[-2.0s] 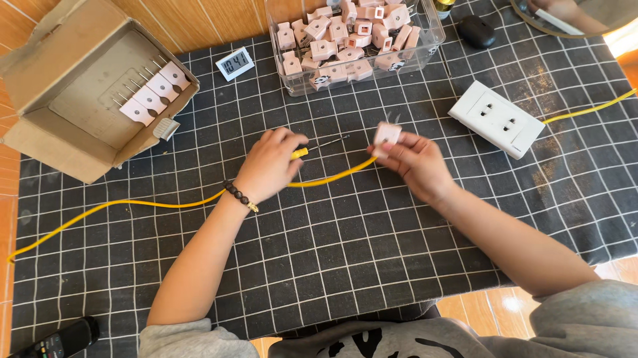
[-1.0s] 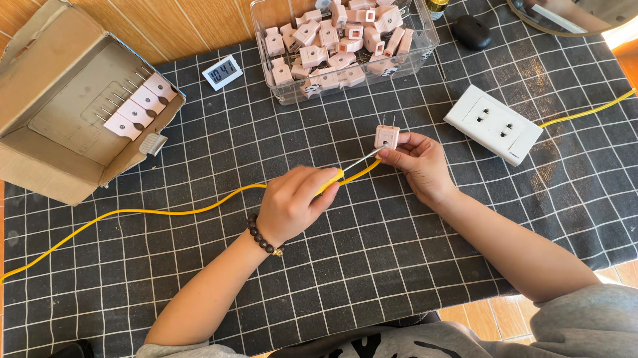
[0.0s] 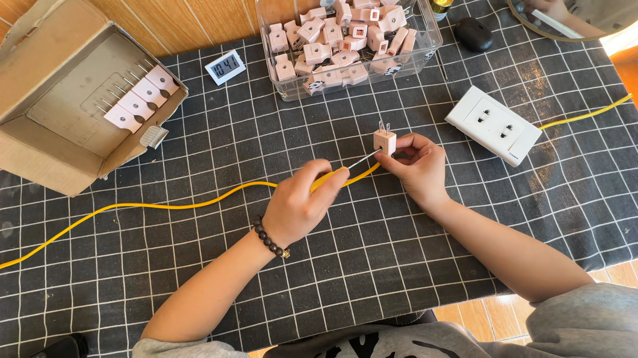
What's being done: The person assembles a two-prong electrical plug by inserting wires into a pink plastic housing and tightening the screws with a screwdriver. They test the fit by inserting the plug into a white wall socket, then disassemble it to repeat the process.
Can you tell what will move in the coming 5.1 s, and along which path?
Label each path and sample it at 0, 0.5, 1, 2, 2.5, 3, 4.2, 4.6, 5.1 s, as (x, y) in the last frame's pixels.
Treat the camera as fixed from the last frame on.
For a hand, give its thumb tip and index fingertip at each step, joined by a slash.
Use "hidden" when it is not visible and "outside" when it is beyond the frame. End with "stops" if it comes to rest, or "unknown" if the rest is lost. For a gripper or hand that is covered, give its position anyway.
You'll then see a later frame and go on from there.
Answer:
left hand: (334, 181)/(344, 174) (340, 181)/(350, 176) (338, 180)/(354, 176) (336, 181)/(341, 163) (341, 186)/(357, 175) (335, 178)/(351, 162) (336, 178)/(341, 166) (331, 174)/(342, 170) (334, 177)/(337, 167)

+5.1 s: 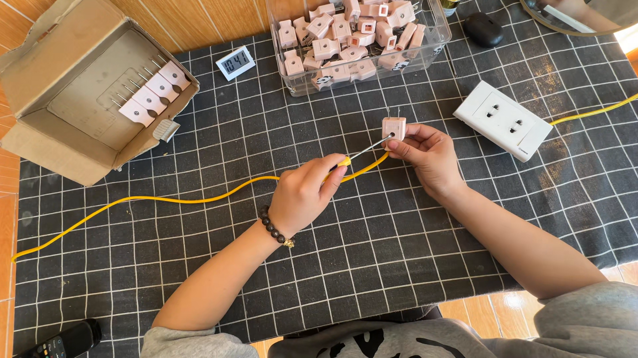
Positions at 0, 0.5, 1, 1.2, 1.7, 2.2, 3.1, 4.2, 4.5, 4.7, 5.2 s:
yellow and blue screwdriver: (347, 161) (347, 169) (334, 152) (310, 143) (276, 128) stops
pink plug with yellow cord: (394, 129) (396, 138) (388, 140) (386, 140) (401, 154) (391, 199) (322, 143) (352, 165) (360, 165) (357, 163) (344, 168)
white socket box with yellow cord: (503, 120) (503, 120) (503, 120) (503, 120) (503, 120) (503, 120) (439, 137) (366, 167) stops
left hand: (342, 170)/(345, 160) (342, 166)/(352, 174) (335, 156)/(337, 148) (309, 150)/(309, 137) (378, 205)/(381, 184) (383, 217)/(394, 192) (320, 141)/(324, 120) (364, 172)/(359, 159) (367, 172)/(359, 163) (361, 163)/(356, 162) (348, 173)/(346, 161)
right hand: (388, 142)/(392, 131) (387, 152)/(404, 139) (381, 157)/(392, 142) (384, 151)/(388, 143) (408, 164)/(382, 143) (375, 219)/(378, 203) (440, 169)/(430, 107) (375, 196)/(370, 142) stops

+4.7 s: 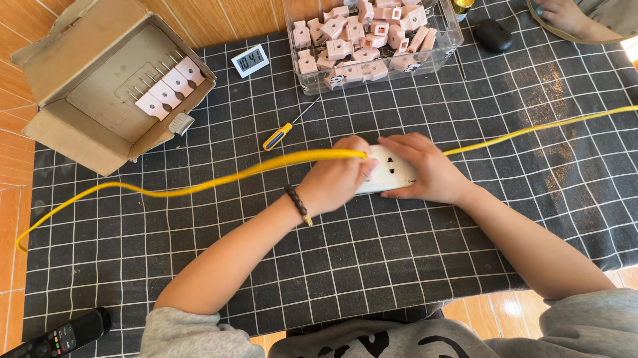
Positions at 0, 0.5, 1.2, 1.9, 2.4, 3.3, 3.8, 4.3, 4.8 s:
pink plug with yellow cord: (369, 161) (356, 166) (364, 166) stops
left hand: (373, 161)/(367, 161) (360, 171)/(358, 159) (371, 188)/(369, 153) (363, 196)/(363, 145) (365, 195)/(366, 143) (365, 195)/(365, 142) (365, 195)/(364, 145) (364, 194)/(365, 146) (366, 196)/(364, 141)
right hand: (385, 196)/(380, 142) (385, 197)/(380, 145) (381, 197)/(378, 144) (382, 196)/(377, 141) (384, 196)/(378, 134) (384, 195)/(377, 140) (383, 196)/(374, 146) (384, 194)/(375, 147) (385, 197)/(391, 122)

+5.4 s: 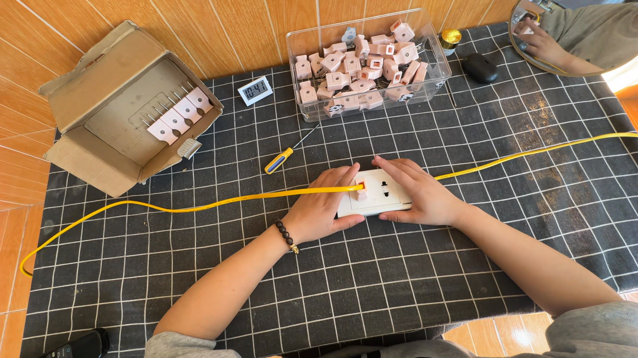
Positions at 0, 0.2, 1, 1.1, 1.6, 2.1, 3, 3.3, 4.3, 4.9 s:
right hand: (381, 219)/(374, 159) (379, 218)/(370, 169) (379, 218)/(370, 169) (380, 218)/(370, 172) (381, 218)/(371, 169) (381, 218)/(371, 168) (381, 219)/(378, 154) (381, 218)/(378, 157) (381, 219)/(377, 158) (380, 218)/(372, 169)

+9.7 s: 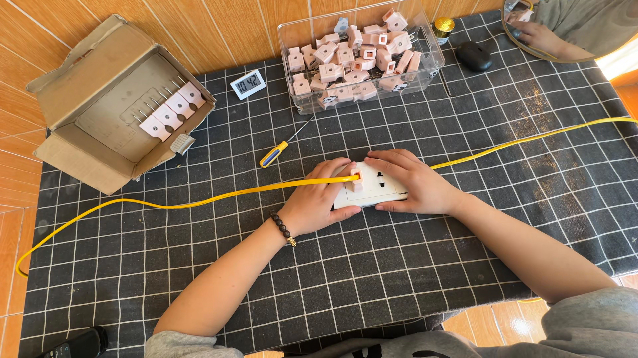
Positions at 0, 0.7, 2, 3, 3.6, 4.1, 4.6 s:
pink plug with yellow cord: (355, 180) (355, 180) (355, 180) (355, 180) (356, 178) (399, 137) (389, 178)
right hand: (375, 210)/(366, 160) (376, 209)/(367, 159) (376, 210)/(373, 143) (376, 209)/(369, 158) (342, 189)/(344, 171) (383, 152)/(386, 138) (376, 192)/(378, 172)

